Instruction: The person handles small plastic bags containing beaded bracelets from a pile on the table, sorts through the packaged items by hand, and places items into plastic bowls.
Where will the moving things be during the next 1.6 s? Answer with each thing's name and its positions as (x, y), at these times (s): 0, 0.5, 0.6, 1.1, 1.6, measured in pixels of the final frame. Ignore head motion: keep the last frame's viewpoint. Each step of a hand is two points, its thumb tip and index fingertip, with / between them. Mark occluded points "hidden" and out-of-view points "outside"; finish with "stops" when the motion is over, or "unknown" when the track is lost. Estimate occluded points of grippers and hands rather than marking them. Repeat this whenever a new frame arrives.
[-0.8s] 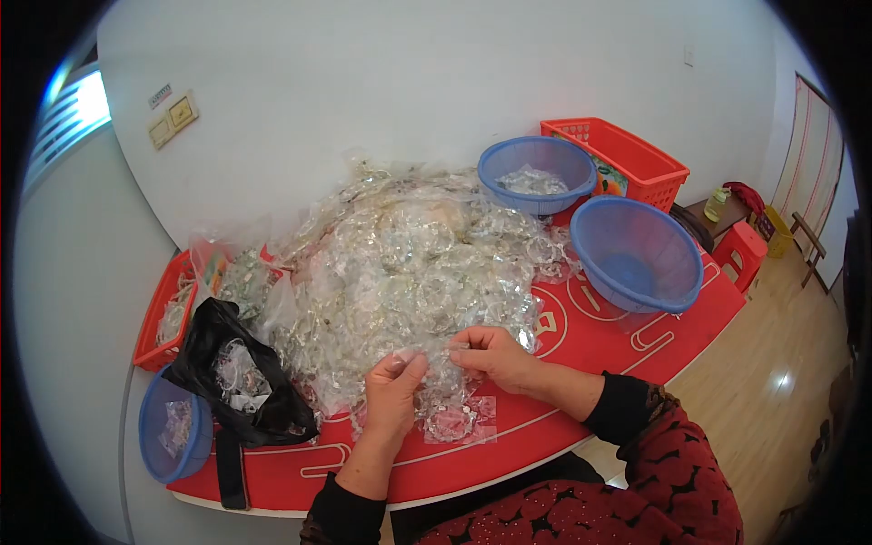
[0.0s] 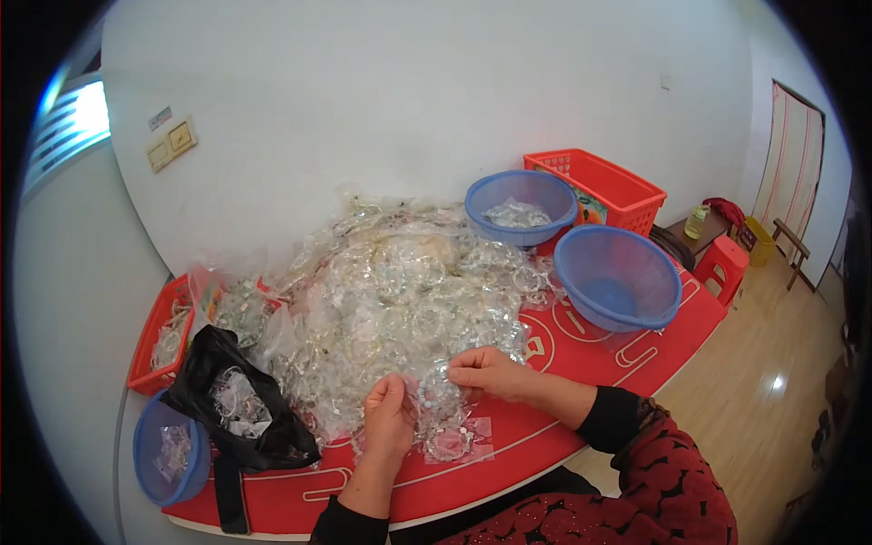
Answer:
small clear plastic bag with beaded bracelet: (432, 391) (457, 300) (470, 274) (421, 271) (386, 280)
left hand: (393, 378)/(406, 381) (375, 374)/(400, 376) (376, 374)/(401, 377) (381, 374)/(404, 378) (385, 374)/(403, 378)
right hand: (452, 375)/(451, 381) (474, 286)/(482, 287) (484, 254)/(492, 258) (432, 249)/(434, 247) (392, 267)/(397, 256)

